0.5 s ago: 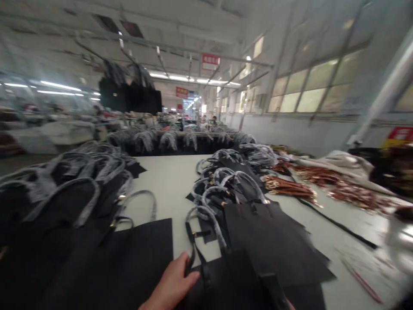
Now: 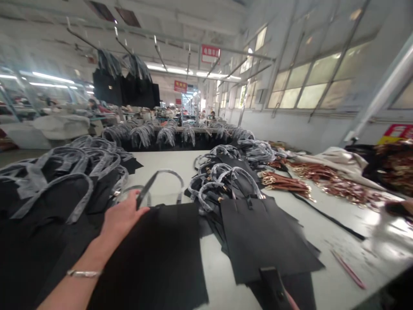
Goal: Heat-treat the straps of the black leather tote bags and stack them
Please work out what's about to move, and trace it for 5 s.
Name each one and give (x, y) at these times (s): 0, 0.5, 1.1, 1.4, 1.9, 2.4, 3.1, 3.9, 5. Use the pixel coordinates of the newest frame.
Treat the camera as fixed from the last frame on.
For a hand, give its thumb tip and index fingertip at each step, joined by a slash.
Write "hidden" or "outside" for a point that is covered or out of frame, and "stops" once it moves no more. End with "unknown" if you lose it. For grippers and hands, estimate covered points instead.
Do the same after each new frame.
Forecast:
black handheld heat tool with hose: hidden (281, 299) (318, 304) (304, 291) (294, 274) (289, 262) (299, 243) (272, 278) (243, 248)
black leather tote panel with wrapped handle: (266, 237) (264, 232) (251, 288) (250, 285) (250, 295) stops
left hand: (143, 204)/(135, 195) (256, 273)/(257, 249) (256, 304)/(259, 272) outside/(263, 283) outside/(262, 281) outside/(262, 280) (257, 308)/(262, 279) outside/(268, 301) outside

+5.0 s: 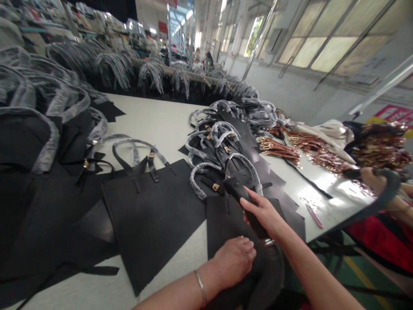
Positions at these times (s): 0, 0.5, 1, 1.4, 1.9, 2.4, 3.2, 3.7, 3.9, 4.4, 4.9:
black handheld heat tool with hose: (247, 205) (233, 224) (232, 204) (265, 231) (267, 232) (266, 232) (266, 233) (276, 249) (261, 260) (271, 247) (286, 286)
black leather tote panel with wrapped handle: (244, 245) (244, 245) (244, 245) (250, 247) (251, 237) (254, 236) (269, 253) (259, 265) (261, 265) (259, 263) (255, 264)
left hand: (255, 264)/(253, 259) (265, 291)/(259, 283) unknown
right hand: (237, 203)/(236, 190) (228, 223)/(223, 210) (226, 204)/(226, 192) (264, 235)/(263, 221) (268, 243)/(267, 231) (266, 242)/(268, 230) (266, 244)/(269, 229) (276, 260)/(272, 236) (265, 272)/(255, 243) (275, 262)/(270, 238) outside/(283, 274)

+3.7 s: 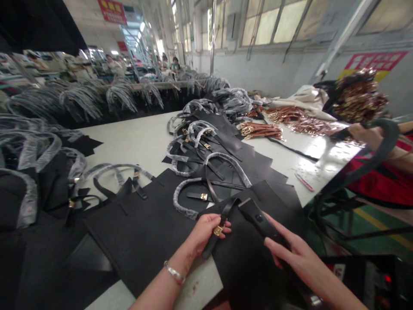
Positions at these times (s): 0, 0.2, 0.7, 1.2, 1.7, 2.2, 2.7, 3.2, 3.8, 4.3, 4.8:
black handheld heat tool with hose: (263, 226) (251, 241) (258, 226) (277, 257) (275, 254) (283, 238) (304, 233) (300, 240) (295, 248) (301, 246) (276, 239)
black leather tote panel with wrapped handle: (252, 245) (252, 245) (249, 244) (248, 245) (249, 246) (252, 248) (217, 230) (220, 248) (218, 258) stops
left hand: (225, 216)/(229, 222) (226, 216)/(230, 224) (235, 230)/(239, 230) (251, 247)/(246, 232) (247, 247)/(253, 232) (220, 222)/(212, 205) (190, 185)/(197, 185) (247, 203)/(247, 207) (237, 238)/(242, 227) (238, 238)/(242, 226) (237, 238)/(240, 238)
right hand: (263, 236)/(261, 215) (253, 250)/(246, 226) (261, 238)/(259, 218) (284, 276)/(275, 247) (280, 268)/(275, 241) (281, 245)/(286, 227) (306, 247)/(307, 230) unknown

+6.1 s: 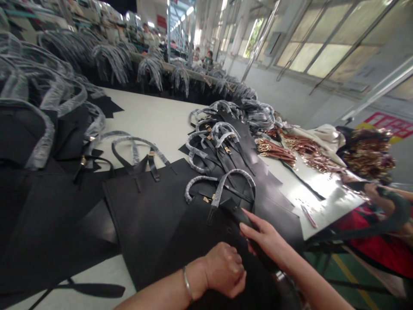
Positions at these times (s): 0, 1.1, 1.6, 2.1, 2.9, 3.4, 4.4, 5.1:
black handheld heat tool with hose: (246, 227) (243, 223) (242, 232) (233, 234) (233, 230) (236, 244) (236, 246) (237, 240)
black leather tote panel with wrapped handle: (221, 263) (218, 257) (218, 256) (231, 259) (229, 262) (228, 266) (234, 275) (232, 270)
left hand: (243, 276)/(235, 274) (214, 216)/(210, 209) (211, 204)/(209, 203) (207, 204)/(206, 203) (213, 209)/(211, 208) (212, 210)/(211, 211) (215, 215)/(211, 213) (215, 215)/(213, 212)
right hand: (241, 227)/(237, 212) (243, 226)/(242, 210) (242, 244)/(241, 223) (231, 240)/(228, 223) (231, 237)/(227, 218) (236, 251)/(229, 229) (237, 247)/(231, 230) (238, 238)/(232, 224)

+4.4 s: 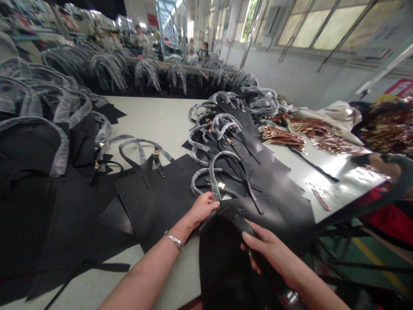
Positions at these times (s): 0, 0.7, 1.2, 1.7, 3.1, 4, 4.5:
black handheld heat tool with hose: (244, 231) (245, 226) (242, 214) (242, 216) (226, 235) stops
black leather tote panel with wrapped handle: (244, 258) (242, 254) (241, 250) stops
left hand: (222, 205)/(218, 203) (222, 205)/(220, 202) (221, 203)/(219, 203) (211, 211)/(205, 204) (196, 215)/(199, 215) (198, 217)/(197, 218) (194, 203)/(196, 204)
right hand: (244, 231)/(238, 218) (244, 223)/(239, 211) (243, 218)/(239, 206) (241, 223)/(239, 206) (225, 244)/(223, 221) stops

